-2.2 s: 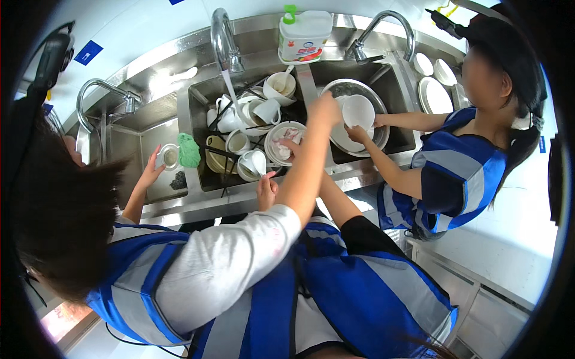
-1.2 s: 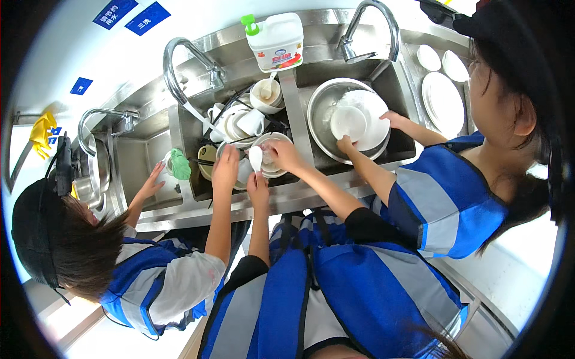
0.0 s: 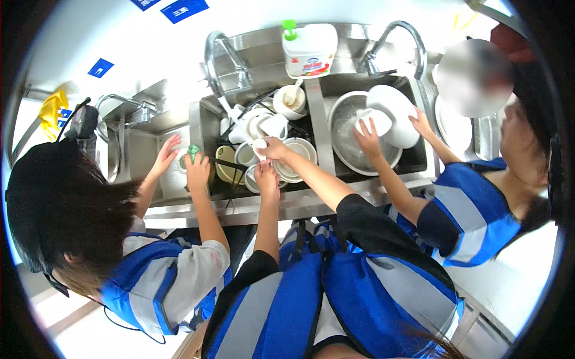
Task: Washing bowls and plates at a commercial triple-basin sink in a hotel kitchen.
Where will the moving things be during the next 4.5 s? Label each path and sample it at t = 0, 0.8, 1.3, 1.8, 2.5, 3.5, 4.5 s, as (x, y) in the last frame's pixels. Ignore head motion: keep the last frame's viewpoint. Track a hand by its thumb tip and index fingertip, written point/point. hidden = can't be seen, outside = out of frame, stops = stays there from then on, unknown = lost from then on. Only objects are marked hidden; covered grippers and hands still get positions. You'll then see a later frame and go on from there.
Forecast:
white ceramic soup spoon: (260, 149) (256, 142) (258, 140) (293, 135) (348, 150) (345, 153) (358, 152)
left hand: (264, 159)/(270, 160) (264, 156)/(260, 153) (265, 157)/(262, 153) (290, 151)/(294, 151) (346, 160)/(348, 163) (345, 162)/(347, 165) (352, 155)/(349, 150)
right hand: (258, 145)/(257, 146) (255, 139)/(260, 147) (266, 146)/(271, 136) (300, 131)/(301, 122) (353, 155)/(354, 157) (358, 155)/(370, 148) (374, 145)/(373, 140)

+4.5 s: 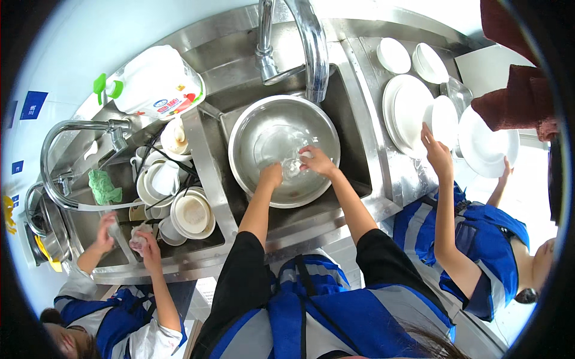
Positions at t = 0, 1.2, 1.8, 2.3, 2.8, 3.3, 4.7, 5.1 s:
white ceramic soup spoon: (287, 167) (284, 153) (264, 153) (274, 160) (262, 161) (267, 156) (297, 155) (300, 163)
white ceramic soup spoon: (297, 162) (291, 146) (286, 147) (282, 148) (298, 157) (294, 153) (301, 153) (303, 162)
left hand: (279, 172)/(275, 166) (284, 168)/(287, 172) (267, 162)/(274, 169) (275, 168)/(285, 168) (266, 165)/(272, 173) (270, 167)/(278, 171) (290, 181)/(283, 174) (306, 166)/(310, 159)
right hand: (300, 162)/(300, 153) (281, 149)/(278, 145) (280, 143)/(283, 141) (279, 158)/(279, 165) (295, 163)/(291, 170) (294, 162)/(290, 168) (306, 170)/(309, 158) (314, 182)/(312, 163)

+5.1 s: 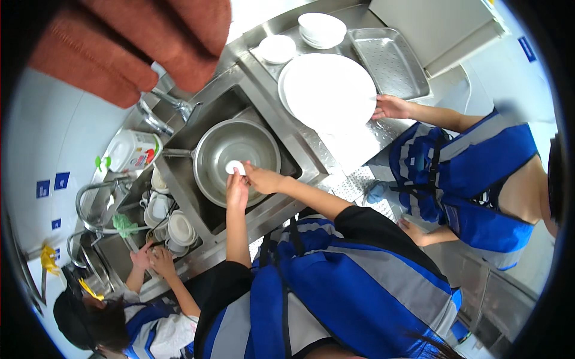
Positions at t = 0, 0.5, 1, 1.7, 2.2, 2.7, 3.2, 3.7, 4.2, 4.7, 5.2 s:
white ceramic soup spoon: (233, 169) (235, 166) (240, 160) (382, 82) (385, 77) (389, 123) (383, 93) (382, 82) (371, 84) (379, 80) (379, 80)
white ceramic soup spoon: (238, 167) (240, 164) (242, 148) (391, 78) (396, 73) (402, 123) (395, 89) (389, 75) (379, 79) (386, 77) (386, 77)
large white plate: (330, 92) (330, 92) (330, 92) (330, 92) (330, 92) (330, 92) (342, 90) (351, 86) (357, 81) (357, 84) (256, 162)
left hand: (235, 169)/(241, 163) (235, 172)/(239, 166) (228, 174)/(234, 170) (249, 165)/(250, 160) (298, 144)/(298, 139) (307, 134)/(307, 130) (313, 119)/(309, 119) (313, 127)/(304, 120) (313, 129)/(301, 120) (318, 139)/(302, 129) (256, 189)/(255, 187)
right hand: (250, 179)/(245, 165) (248, 174)/(245, 168) (250, 159)/(253, 158) (387, 82)/(388, 88) (392, 82)/(394, 87) (395, 131)/(392, 135) (391, 104)/(389, 107) (389, 83)/(389, 86) (377, 88)/(382, 92) (366, 92)/(361, 81) (272, 138)/(271, 126)

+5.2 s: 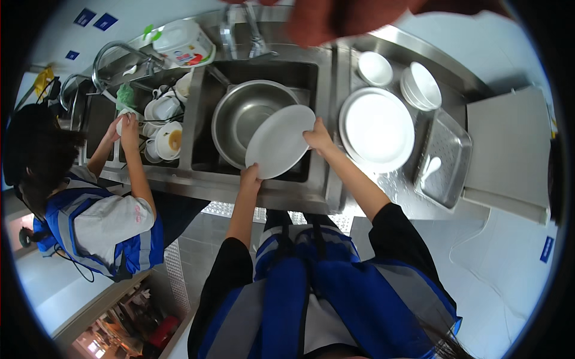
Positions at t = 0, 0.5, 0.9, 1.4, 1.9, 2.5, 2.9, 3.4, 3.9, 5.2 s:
large white plate: (280, 142) (269, 133) (268, 129) (272, 138) (265, 124) (233, 134) (238, 137) (254, 137) (256, 142) (358, 143)
stack of medium white plates: (379, 127) (379, 127) (379, 127) (379, 127) (379, 127) (379, 127) (376, 128) (370, 128) (371, 127) (409, 140)
left hand: (258, 160)/(258, 157) (247, 147)/(241, 146) (247, 141)/(237, 140) (247, 147)/(244, 149) (247, 147)/(251, 147) (216, 143)/(213, 133) (214, 146)/(211, 137) (225, 147)/(219, 139) (229, 153)/(222, 143) (331, 149)/(326, 138)
right hand: (307, 132)/(314, 121) (294, 138)/(307, 132) (295, 140)/(305, 137) (299, 142)/(307, 137) (277, 103)/(293, 101) (273, 133)/(265, 126) (393, 126)/(405, 127) (382, 143)/(388, 138) (384, 144)/(390, 137) (424, 164)/(424, 155)

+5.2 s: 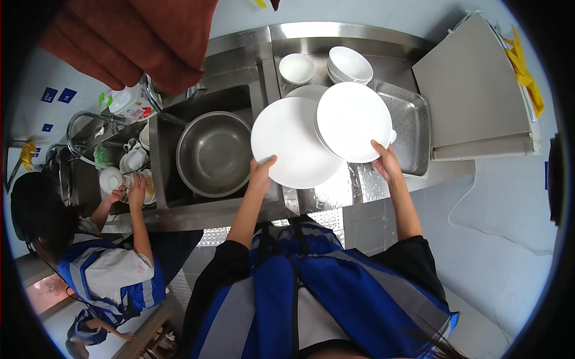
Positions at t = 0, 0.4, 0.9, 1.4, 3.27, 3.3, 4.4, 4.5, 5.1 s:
large white plate: (296, 143) (310, 129) stops
stack of medium white plates: (354, 122) (359, 126) (349, 127) (328, 127) (319, 123) stops
small white bowl: (111, 180) (111, 180) (111, 180) (111, 180) (215, 159) (215, 158) (217, 160) stops
left hand: (276, 157)/(271, 148) (295, 144)/(291, 138) (293, 136)/(282, 139) (292, 139)/(285, 147) (221, 172)/(219, 168) (221, 171)/(220, 168) (223, 170)/(226, 167) (225, 174)/(230, 170) (228, 169)/(230, 165)
right hand: (373, 141)/(375, 131) (378, 146)/(379, 137) (367, 145)/(370, 135) (345, 143)/(352, 131) (234, 171)/(236, 174) (234, 172)/(235, 176) (235, 165)/(238, 161) (235, 163)/(238, 156) (240, 159)/(244, 155)

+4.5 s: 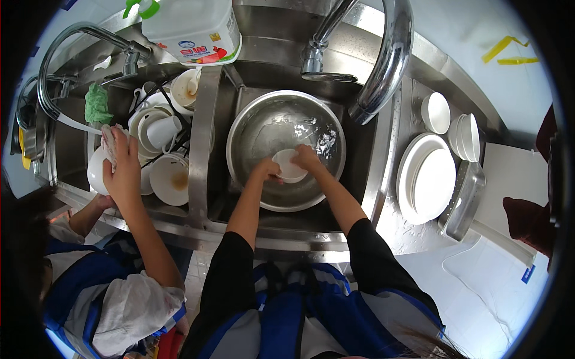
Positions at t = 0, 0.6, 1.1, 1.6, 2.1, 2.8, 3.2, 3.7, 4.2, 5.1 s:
small white bowl: (289, 165) (294, 166) (288, 158) (299, 162) (283, 165) (326, 120) (365, 158) (344, 185) (432, 107) (434, 108)
left hand: (278, 170)/(282, 166) (284, 166)/(284, 160) (274, 161)/(270, 144) (278, 159)/(291, 145) (259, 168)/(265, 148) (308, 135)/(293, 117) (335, 158)/(349, 134) (319, 187)/(327, 170) (420, 91)/(405, 88) (406, 165)/(393, 144)
right hand: (292, 161)/(296, 151) (302, 159)/(307, 154) (298, 165)/(300, 158) (305, 159)/(307, 142) (297, 165)/(296, 145) (351, 123)/(338, 123) (366, 152)/(367, 127) (348, 167)/(348, 154) (441, 109)/(447, 103) (452, 188)/(456, 176)

